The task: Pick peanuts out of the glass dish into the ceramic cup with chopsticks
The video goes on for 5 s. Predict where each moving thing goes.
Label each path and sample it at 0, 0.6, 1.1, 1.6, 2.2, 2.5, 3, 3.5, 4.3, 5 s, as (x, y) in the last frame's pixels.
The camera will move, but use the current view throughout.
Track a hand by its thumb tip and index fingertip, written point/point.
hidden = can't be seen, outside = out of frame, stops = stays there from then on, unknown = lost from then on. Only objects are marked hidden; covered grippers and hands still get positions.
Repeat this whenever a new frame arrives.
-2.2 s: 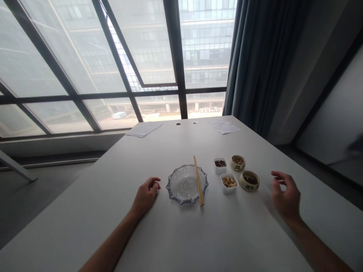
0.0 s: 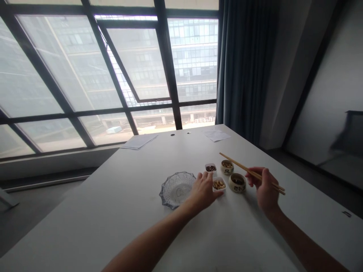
pair of wooden chopsticks: (251, 172) (260, 171) (257, 172) (258, 171) (259, 172) (253, 173) (239, 182) (224, 191) (218, 197) (256, 179)
small clear plastic tub: (219, 187) (185, 170) (181, 181) (212, 180) (220, 188) stops
small clear plastic tub: (210, 169) (210, 169) (210, 169) (210, 169) (210, 170) (199, 161) (177, 176) (178, 175) (184, 180) (200, 164)
left hand: (223, 192)/(216, 175) (188, 179)/(186, 165) (177, 184)/(187, 183) (214, 189)/(209, 173) (210, 169)/(210, 164) (196, 168)/(201, 157) (169, 178)/(184, 179) (177, 182)/(182, 167) (179, 185)/(192, 174) (200, 169)/(200, 158)
right hand: (265, 169)/(252, 171) (277, 166)/(261, 168) (272, 168)/(259, 171) (274, 167)/(261, 170) (272, 167)/(259, 170) (267, 168)/(253, 172) (254, 174)/(238, 179) (233, 185)/(224, 191) (218, 196)/(215, 202) (268, 171)/(252, 177)

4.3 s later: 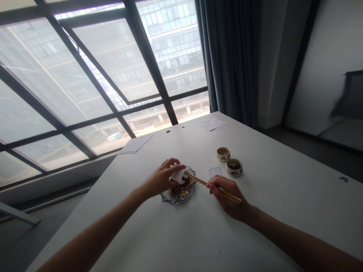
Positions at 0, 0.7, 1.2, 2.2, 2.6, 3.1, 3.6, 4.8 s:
pair of wooden chopsticks: (212, 187) (248, 163) (258, 157) (226, 180) (240, 167) (258, 155) stops
small clear plastic tub: (179, 175) (195, 156) (205, 156) (174, 174) (181, 159) (208, 160) (209, 159) (206, 161)
left hand: (176, 181)/(187, 168) (196, 162)/(195, 151) (203, 164)/(205, 151) (167, 174)/(182, 172) (184, 165)/(181, 152) (210, 161)/(209, 156) (217, 183)/(218, 165) (205, 160)/(205, 155)
right hand: (211, 186)/(210, 192) (258, 154)/(243, 161) (269, 148)/(255, 156) (235, 177)/(220, 180) (255, 162)/(236, 165) (275, 149)/(255, 153) (279, 148)/(258, 152) (275, 148)/(255, 153)

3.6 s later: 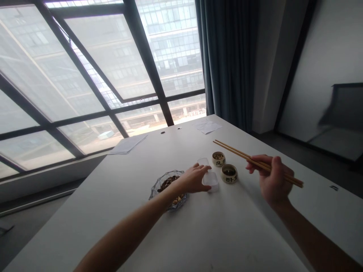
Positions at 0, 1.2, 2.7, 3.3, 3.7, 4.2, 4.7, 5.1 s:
pair of wooden chopsticks: (255, 162) (252, 162) (259, 157) (212, 184) (182, 190) (200, 189) (192, 191) (264, 157)
beige ceramic cup with black character: (218, 159) (218, 159) (219, 157) (173, 168) (159, 183) (161, 181) (164, 176) (196, 150)
left hand: (211, 190)/(212, 170) (199, 164)/(199, 159) (221, 156)/(220, 153) (173, 179)/(179, 159) (157, 184)/(170, 175) (160, 183)/(170, 172) (165, 183)/(167, 167) (201, 158)/(197, 144)
right hand: (275, 156)/(253, 159) (271, 156)/(251, 160) (275, 152)/(257, 155) (219, 183)/(208, 181) (177, 187)/(175, 196) (205, 179)/(197, 188) (192, 186)/(184, 194) (289, 151)/(262, 155)

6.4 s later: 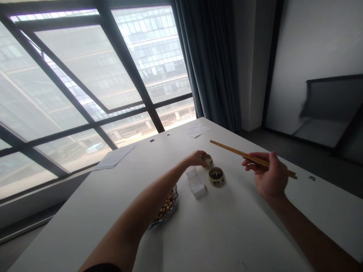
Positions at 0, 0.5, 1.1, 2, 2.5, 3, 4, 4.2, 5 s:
pair of wooden chopsticks: (252, 158) (256, 157) (229, 170) (167, 195) (176, 199) (166, 201) (168, 203) (182, 201) (255, 153)
beige ceramic cup with black character: (217, 177) (216, 176) (182, 164) (140, 197) (142, 198) (142, 195) (140, 193) (136, 194) hidden
left hand: (208, 159)/(208, 156) (216, 179)/(215, 163) (186, 174)/(185, 153) (142, 203)/(154, 187) (146, 203)/(155, 185) (143, 199)/(152, 185) (146, 199)/(152, 180) (143, 201)/(145, 180) unknown
right hand: (272, 151)/(251, 155) (278, 150)/(255, 154) (247, 158)/(229, 166) (161, 191)/(161, 195) (175, 192)/(170, 195) (161, 197)/(157, 201) (166, 200)/(165, 211) (183, 191)/(174, 197) (270, 148)/(254, 150)

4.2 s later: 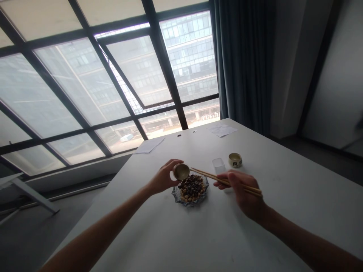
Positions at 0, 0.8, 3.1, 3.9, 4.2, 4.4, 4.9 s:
pair of wooden chopsticks: (226, 181) (299, 154) (201, 157) (192, 176) (201, 174) (197, 172) (196, 171)
beige ceramic cup with black character: (181, 172) hidden (240, 173) stops
right hand: (228, 174)/(217, 178) (319, 150)/(297, 150) (204, 151)/(199, 156) (185, 164)/(193, 175) (190, 164)/(199, 175) (187, 165)/(195, 175) (187, 167)/(193, 177)

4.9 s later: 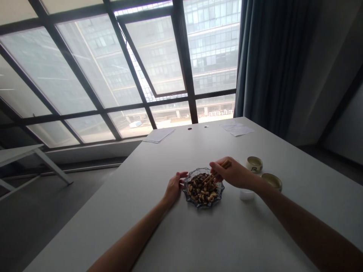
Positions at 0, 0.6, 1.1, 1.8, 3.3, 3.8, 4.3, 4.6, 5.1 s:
pair of wooden chopsticks: (216, 173) (216, 175) (215, 176) (211, 179) (216, 184) (221, 177) (221, 172) (216, 175) (217, 175)
right hand: (207, 167)/(211, 178) (209, 169)/(213, 181) (208, 172)/(212, 184) (207, 172)/(210, 184) (206, 174)/(210, 187) (210, 165)/(216, 179) (213, 161)/(219, 174) (208, 168)/(211, 178) unknown

